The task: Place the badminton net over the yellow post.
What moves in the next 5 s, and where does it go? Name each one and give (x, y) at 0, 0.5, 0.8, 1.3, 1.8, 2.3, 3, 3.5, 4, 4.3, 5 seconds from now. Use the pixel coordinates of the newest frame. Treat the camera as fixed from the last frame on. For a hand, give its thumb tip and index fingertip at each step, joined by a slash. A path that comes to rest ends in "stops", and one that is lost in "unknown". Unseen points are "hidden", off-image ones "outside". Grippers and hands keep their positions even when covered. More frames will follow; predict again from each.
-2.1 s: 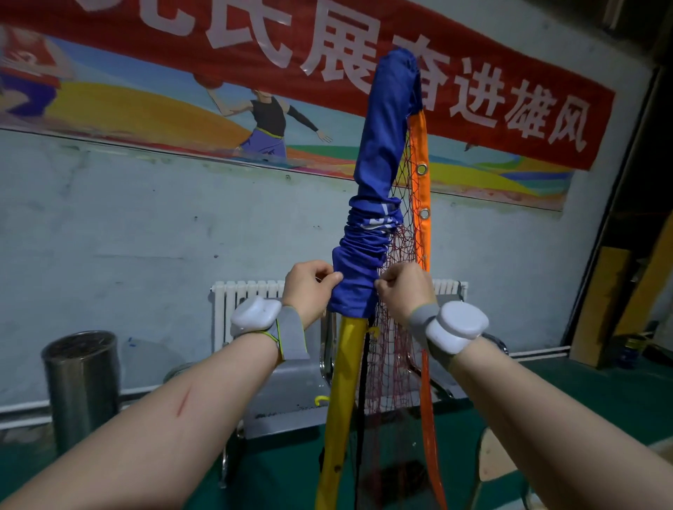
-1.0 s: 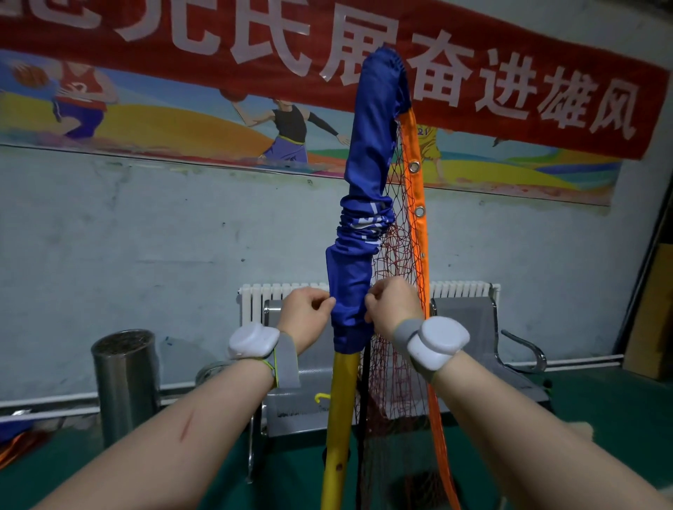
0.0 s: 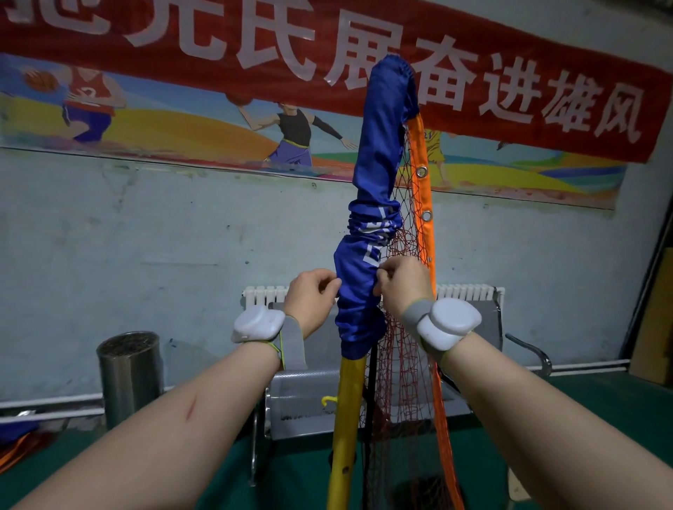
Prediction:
badminton net with blue sleeve and orange trim: (380, 226) (379, 227) (379, 227) (378, 227) (378, 227) (378, 229) (377, 231) (376, 235) (376, 242) (378, 244) (379, 251)
left hand: (336, 280)/(338, 291) (334, 317)/(337, 326) (331, 276)/(336, 279) (336, 286)/(336, 304) (334, 307)/(332, 319) (337, 273)/(336, 283) (338, 271)/(337, 276) (339, 287)/(338, 297) (336, 301)/(337, 310) (345, 315)/(339, 310) (363, 344)/(340, 308)
right hand: (383, 271)/(376, 278) (376, 310)/(371, 318) (388, 275)/(383, 268) (382, 286)/(375, 299) (378, 305)/(378, 318) (384, 275)/(376, 285) (380, 288)/(382, 298) (379, 290)/(379, 302) (381, 311)/(372, 302) (395, 349)/(390, 313) (407, 386)/(391, 377)

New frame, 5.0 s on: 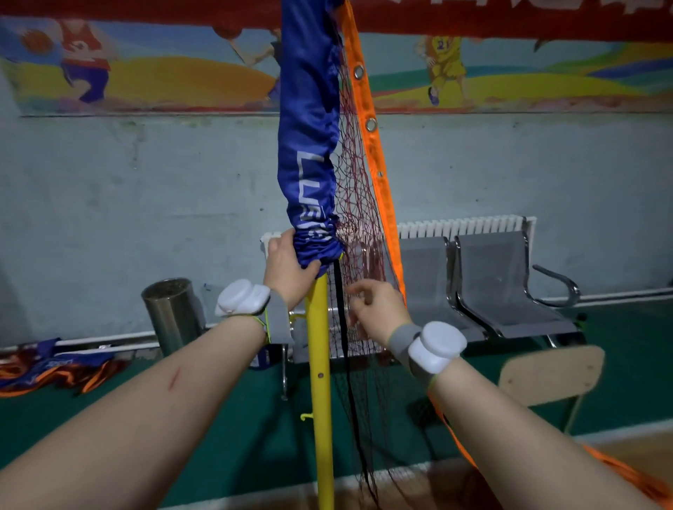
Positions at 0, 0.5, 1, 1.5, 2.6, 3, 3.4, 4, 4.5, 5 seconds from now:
badminton net with blue sleeve and orange trim: (325, 163) (322, 154) (315, 152) (314, 154) (309, 152) (312, 155) (310, 154) (306, 155) (308, 155) (294, 157)
left hand: (314, 257)/(294, 226) (309, 254)/(292, 225) (330, 246)/(326, 249) (333, 251)/(330, 252) (334, 236)/(320, 236) (328, 237)/(315, 240) (332, 235)/(318, 240) (335, 241)/(318, 240) (338, 242)/(326, 248) (328, 292)/(320, 296)
right hand: (356, 293)/(345, 287) (341, 284)/(330, 285) (344, 268)/(331, 269) (350, 255)/(339, 256) (331, 220)/(329, 214) (335, 220)/(347, 213) (334, 241)/(333, 231) (333, 235)/(327, 232) (338, 247)/(340, 248) (333, 295)/(337, 296)

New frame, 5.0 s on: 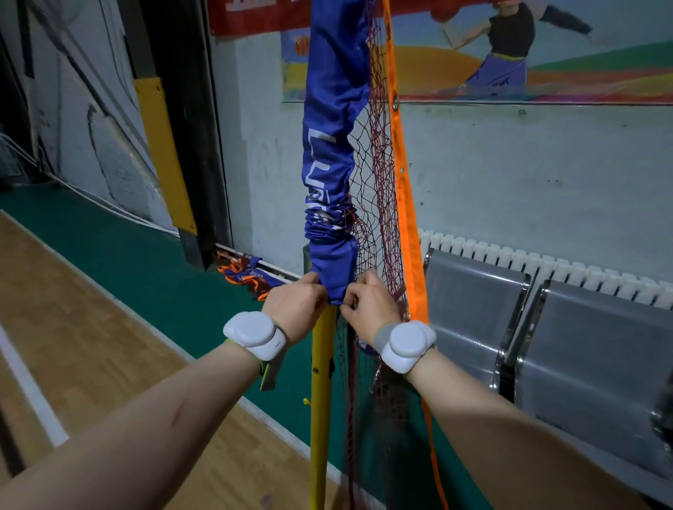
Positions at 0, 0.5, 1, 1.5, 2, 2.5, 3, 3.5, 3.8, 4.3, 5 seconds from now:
badminton net with blue sleeve and orange trim: (343, 149) (349, 148) (359, 155) (359, 154) (360, 157) (363, 161) (357, 161) (362, 162) (356, 163) (358, 168) (360, 172)
left hand: (327, 298)/(324, 299) (311, 259)/(309, 256) (310, 267)/(311, 274) (311, 267)/(318, 264) (311, 269)/(316, 272) (310, 290)/(312, 294) (310, 264)/(313, 270) (310, 288)/(309, 294) (312, 259)/(315, 256) (314, 266)/(313, 274) (302, 288)/(311, 290)
right hand: (343, 306)/(347, 309) (355, 267)/(352, 267) (340, 289)/(336, 293) (345, 291)/(350, 285) (347, 279)/(342, 285) (342, 307)/(340, 315) (347, 279)/(347, 287) (341, 306)/(342, 315) (352, 277)/(362, 274) (346, 281)/(345, 290) (342, 304)/(345, 292)

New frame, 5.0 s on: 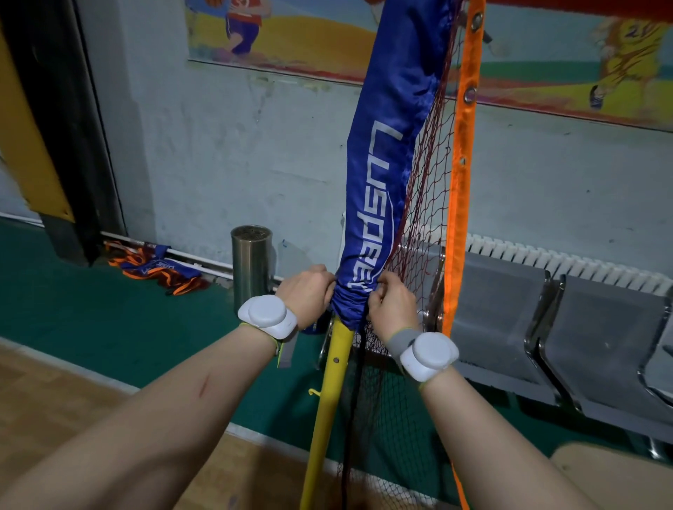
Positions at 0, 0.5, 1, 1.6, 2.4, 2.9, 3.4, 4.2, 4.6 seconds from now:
badminton net with blue sleeve and orange trim: (392, 158) (399, 160) (393, 171) (411, 171) (430, 176) (423, 184) (414, 188) (422, 190) (433, 197)
left hand: (334, 279)/(334, 280) (319, 312)/(322, 311) (300, 324)/(304, 323) (304, 279)/(308, 284) (342, 291)/(334, 297) (342, 296)/(332, 294) (342, 294)/(333, 296) (334, 304)/(322, 301) (333, 315)/(321, 317)
right hand: (378, 291)/(374, 278) (369, 332)/(373, 310) (343, 350)/(340, 339) (320, 319)/(319, 315) (333, 308)/(326, 301) (336, 305)/(325, 301) (336, 294)/(318, 290) (327, 310)/(319, 309) (330, 323)/(318, 324)

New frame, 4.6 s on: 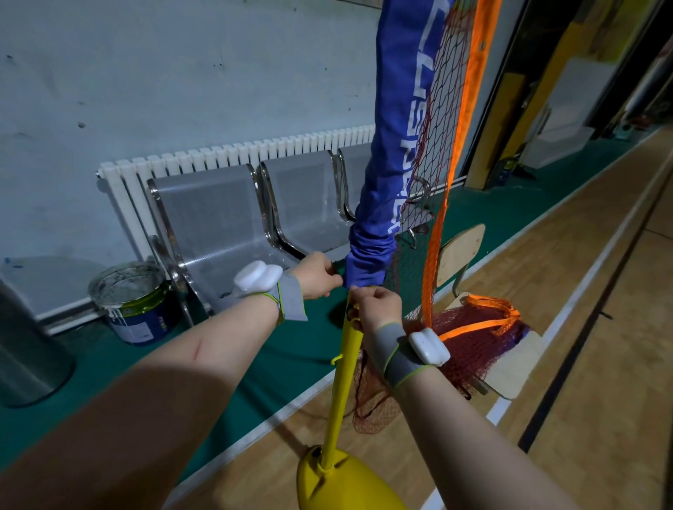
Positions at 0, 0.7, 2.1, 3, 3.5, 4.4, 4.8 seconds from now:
badminton net with blue sleeve and orange trim: (413, 100) (399, 100) (391, 120) (388, 129) (383, 131) (379, 131) (364, 142)
left hand: (336, 279)/(332, 289) (339, 272)/(338, 275) (337, 294)/(336, 296) (335, 299)/(340, 303) (345, 295)/(336, 294) (329, 310)/(334, 313) (330, 310)/(331, 314)
right hand: (351, 286)/(356, 295) (364, 266)/(361, 283) (367, 297)/(376, 297) (380, 285)/(377, 289) (380, 275)/(371, 273) (379, 312)/(372, 314) (366, 314)/(359, 318)

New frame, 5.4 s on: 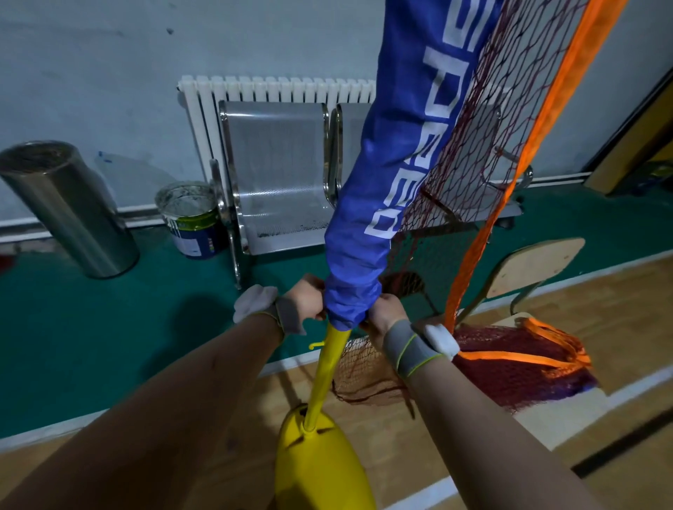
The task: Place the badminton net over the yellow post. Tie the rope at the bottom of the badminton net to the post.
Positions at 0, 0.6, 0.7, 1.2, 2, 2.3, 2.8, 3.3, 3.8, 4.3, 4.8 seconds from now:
badminton net with blue sleeve and orange trim: (439, 84) (423, 100) (421, 102) (419, 102) (384, 110) (385, 118) (400, 108) (405, 108) (400, 107) (416, 98) (432, 94)
left hand: (328, 295)/(331, 300) (311, 317)/(321, 308) (312, 319)/(319, 310) (333, 336)/(330, 316) (336, 354)/(323, 345) (331, 380)/(338, 380) (404, 334)/(401, 317) (466, 281)/(429, 239) (477, 262)/(469, 267) (491, 295)/(493, 313) (455, 321)/(457, 313)
right hand: (358, 300)/(360, 300) (367, 329)/(361, 322) (366, 336)/(362, 328) (359, 335)/(364, 312) (366, 327)/(385, 306) (402, 323)/(421, 335) (462, 318)/(480, 336) (540, 305)/(529, 319) (532, 293)/(522, 308) (495, 332)/(502, 329) (458, 334)/(454, 353)

